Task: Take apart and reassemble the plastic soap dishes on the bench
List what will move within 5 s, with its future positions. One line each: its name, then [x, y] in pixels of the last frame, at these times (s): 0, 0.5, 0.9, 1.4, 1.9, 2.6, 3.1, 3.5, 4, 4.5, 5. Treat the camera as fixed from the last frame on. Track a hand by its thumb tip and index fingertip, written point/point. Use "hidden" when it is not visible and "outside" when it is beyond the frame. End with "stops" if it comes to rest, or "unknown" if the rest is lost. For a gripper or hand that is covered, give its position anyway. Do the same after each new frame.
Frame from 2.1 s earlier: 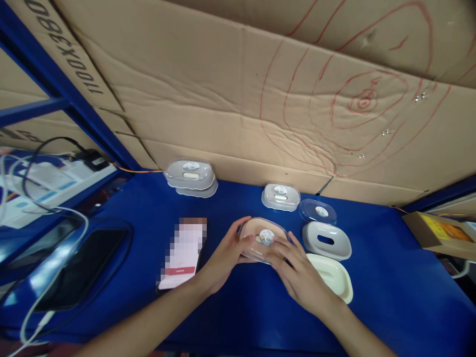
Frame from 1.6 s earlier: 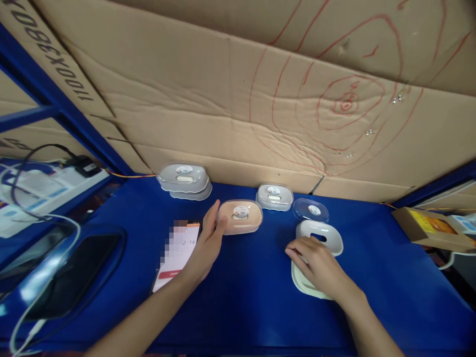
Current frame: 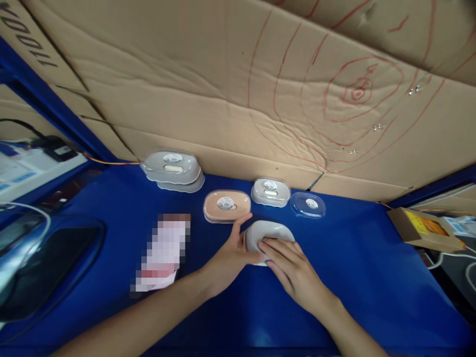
peach slotted soap dish body: [227, 207] [227, 207] [227, 207] [216, 208] stops
clear soap dish lid with sticker: [227, 203] [227, 203] [227, 203] [217, 207] [220, 200] stops
grey slotted soap dish body: [268, 241] [264, 245] [260, 241] [274, 283] [271, 282] [271, 281] [271, 282] [268, 272] [268, 249] [260, 257] [257, 265]
clear soap dish lid with sticker: [309, 204] [309, 204] [309, 204] [309, 204] [309, 204] [309, 204] [309, 204] [307, 205] [289, 231] [263, 253] [261, 264]
cream soap dish tray: [274, 255] [265, 243] [259, 241] [270, 288] [264, 283] [265, 277] [266, 278] [262, 268] [264, 249] hidden hidden
left hand: [267, 253]/[253, 217] [255, 237]/[255, 225] [252, 232]/[252, 218] [264, 263]/[273, 247] [262, 263]/[272, 249] [263, 263]/[273, 249] [264, 263]/[272, 249] [260, 255]/[267, 243] [252, 225]/[261, 228] [253, 221]/[261, 237] [251, 219]/[259, 234]
right hand: [269, 264]/[256, 245] [292, 227]/[287, 212] [282, 233]/[276, 224] [224, 227]/[214, 208] [223, 218]/[220, 195] [218, 218]/[211, 200] [217, 218]/[211, 194] [302, 215]/[307, 198] [285, 245]/[282, 223] [267, 278]/[258, 254] [260, 296]/[252, 270]

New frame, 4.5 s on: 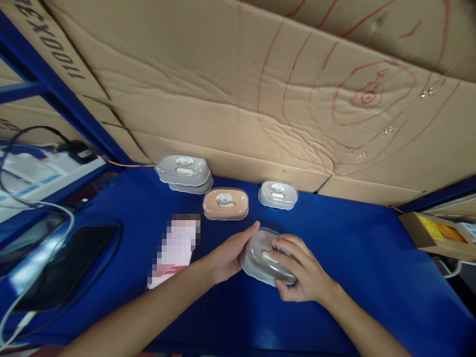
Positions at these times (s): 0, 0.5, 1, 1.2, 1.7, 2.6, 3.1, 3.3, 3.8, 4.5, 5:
grey slotted soap dish body: [269, 259] [265, 267] [266, 256] [264, 252] [263, 249] [263, 248] [264, 248] [264, 248] [271, 242] [270, 237] [278, 210]
clear soap dish lid with sticker: [271, 255] [269, 266] [269, 251] [268, 247] [266, 246] [265, 243] [266, 243] [266, 243] [273, 236] [271, 232] [279, 205]
grey slotted soap dish body: [277, 195] [277, 195] [277, 195] [277, 195] [277, 195] [277, 195] [277, 195] [277, 195] [277, 195] [290, 204] [318, 224]
clear soap dish lid with sticker: [277, 189] [277, 189] [277, 189] [277, 189] [277, 189] [277, 189] [277, 189] [277, 189] [277, 189] [290, 197] [319, 218]
left hand: [261, 223]/[269, 239] [259, 221]/[267, 236] [262, 225]/[266, 229] [256, 220]/[260, 227] [256, 218]/[260, 224] [252, 215]/[259, 224] [258, 218]/[262, 226] [258, 219]/[263, 225] [274, 258]/[273, 229] [265, 251]/[271, 231] [276, 219]/[279, 203]
right hand: [275, 280]/[266, 256] [268, 298]/[261, 272] [273, 287]/[267, 256] [272, 280]/[268, 250] [273, 270]/[264, 255] [274, 269]/[263, 248] [269, 274]/[263, 245] [269, 271]/[263, 246] [275, 261]/[267, 238] [294, 215]/[298, 199] [320, 237]/[325, 217]

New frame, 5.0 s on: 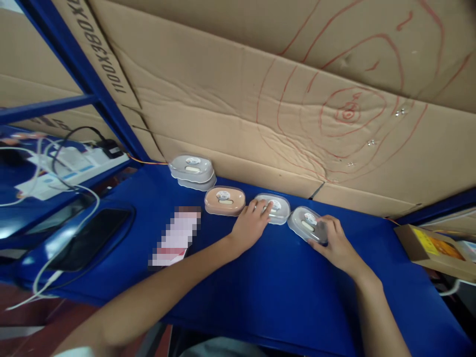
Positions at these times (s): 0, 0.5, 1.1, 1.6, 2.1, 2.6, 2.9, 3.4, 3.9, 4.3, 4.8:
grey slotted soap dish body: [271, 210] [273, 197] [273, 197] [273, 197] [273, 197] [273, 197] [273, 197] [273, 197] [275, 197] [269, 223] [270, 250]
clear soap dish lid with sticker: [273, 205] [274, 192] [274, 192] [274, 192] [274, 192] [274, 192] [274, 192] [274, 192] [276, 193] [269, 218] [268, 232]
grey slotted soap dish body: [308, 226] [283, 268] [275, 259] [275, 253] [274, 253] [290, 248] [289, 246] [307, 226] [315, 224] [319, 227] [319, 227]
clear soap dish lid with sticker: [309, 221] [281, 250] [288, 221] [288, 221] [288, 221] [288, 221] [288, 221] [310, 205] stops
cream soap dish tray: hidden [288, 267] [277, 255] [275, 259] [272, 265] [271, 288] [276, 292] [312, 260] [326, 258] stops
left hand: [268, 218]/[273, 204] [272, 278]/[277, 226] [263, 280]/[268, 233] [263, 278]/[262, 227] [262, 287]/[263, 233] [250, 322]/[267, 282] [256, 332]/[270, 289] [305, 292]/[305, 256] [273, 212]/[280, 196] [265, 234]/[268, 223] [265, 251]/[262, 227]
right hand: [309, 238]/[315, 220] [294, 271]/[288, 243] [285, 267]/[281, 235] [281, 274]/[270, 254] [280, 272]/[271, 251] [295, 270]/[286, 244] [287, 264]/[281, 235] [313, 229]/[306, 216] [296, 235]/[294, 218] [284, 246]/[282, 226] [276, 264]/[281, 234]

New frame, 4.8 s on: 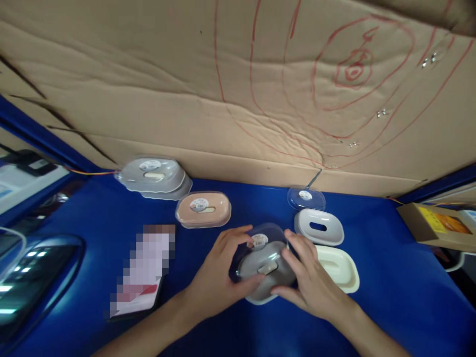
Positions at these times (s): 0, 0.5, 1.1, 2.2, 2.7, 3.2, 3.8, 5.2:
peach slotted soap dish body: [203, 210] [203, 210] [203, 210] [203, 210] [203, 210] [216, 222] [232, 228] [256, 312]
clear soap dish lid with sticker: [202, 205] [202, 205] [202, 205] [202, 205] [202, 205] [214, 219] [230, 225] [227, 218]
grey slotted soap dish body: [265, 272] [266, 276] [263, 256] [277, 241] [279, 232] stops
clear soap dish lid with sticker: [260, 248] [268, 206] [270, 197] stops
cream soap dish tray: hidden [268, 275] hidden [256, 294] [265, 275] [265, 273] [286, 305] [286, 305]
left hand: [259, 273]/[252, 243] [268, 221]/[272, 206] [266, 258]/[268, 240] [256, 248]/[268, 239] [246, 236]/[251, 214] [214, 235]/[219, 208] [229, 242]/[234, 216] [231, 237]/[233, 208]
right hand: [275, 285]/[277, 249] [264, 308]/[269, 293] [274, 279]/[264, 258] [258, 330]/[268, 315] [271, 298]/[268, 282] [261, 308]/[255, 291] [262, 296]/[257, 275] [277, 317]/[272, 331]

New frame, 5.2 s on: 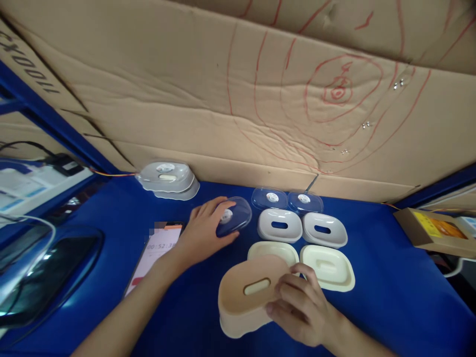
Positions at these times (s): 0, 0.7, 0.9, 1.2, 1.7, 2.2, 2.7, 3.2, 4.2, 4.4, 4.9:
peach slotted soap dish body: [254, 293] [251, 296] [253, 290] [254, 289] [250, 272] [234, 248] [234, 247] [224, 225] [227, 218] stops
clear soap dish lid with sticker: [231, 216] [225, 194] stops
cream soap dish tray: [257, 287] [255, 291] [257, 287] [259, 285] [253, 268] [244, 267] [235, 266] [227, 265] [226, 260] [215, 258] [215, 258]
left hand: [233, 233]/[236, 207] [241, 229]/[243, 224] [255, 297]/[267, 250] [248, 326]/[270, 262] [246, 280]/[252, 258] [241, 249]/[247, 235] [243, 235]/[244, 236] [227, 240]/[231, 225] [220, 253]/[246, 240] [248, 263]/[260, 238] [261, 276]/[266, 241]
right hand: [273, 301]/[268, 312] [271, 301]/[258, 307] [270, 300]/[260, 306] [268, 297]/[267, 308] [281, 295]/[262, 290] [262, 253]/[246, 242] [265, 249]/[252, 247] [243, 284]/[241, 284] [300, 271]/[293, 253] [317, 275]/[314, 255] [314, 246]/[318, 227]

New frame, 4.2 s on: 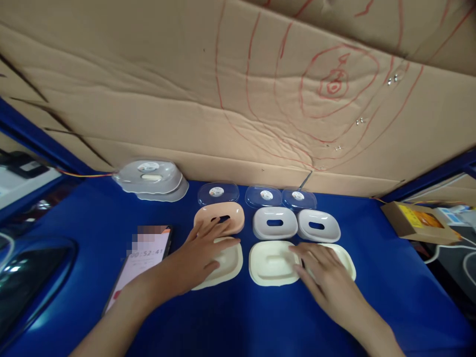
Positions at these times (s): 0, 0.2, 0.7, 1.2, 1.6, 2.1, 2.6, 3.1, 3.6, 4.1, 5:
cream soap dish tray: [219, 263] [208, 262] stops
grey slotted soap dish body: [275, 223] [275, 223] [275, 223] [274, 223] [276, 228] [267, 256] [271, 266] [270, 260] [269, 259] stops
clear soap dish lid with sticker: [263, 196] [263, 196] [263, 196] [263, 196] [263, 196] [263, 196] [263, 196] [266, 206] [272, 247] [268, 252] [268, 252]
cream soap dish tray: [332, 262] [327, 263] [321, 263] [327, 262] stops
left hand: [213, 257]/[240, 242] [244, 266]/[256, 240] [257, 278]/[262, 242] [263, 295]/[262, 252] [265, 294]/[261, 253] [259, 281]/[262, 235] [265, 298]/[263, 252] [258, 283]/[257, 239] [259, 279]/[250, 235] [258, 270]/[263, 237] [256, 270]/[260, 233]
right hand: [297, 271]/[289, 253] [313, 273]/[310, 253] [309, 244]/[312, 224] [278, 245]/[271, 233] [286, 242]/[277, 236] [269, 282]/[259, 273] [278, 218]/[271, 201] [266, 219]/[265, 202] [286, 273]/[280, 243] [279, 276]/[271, 252] [279, 277]/[266, 251]

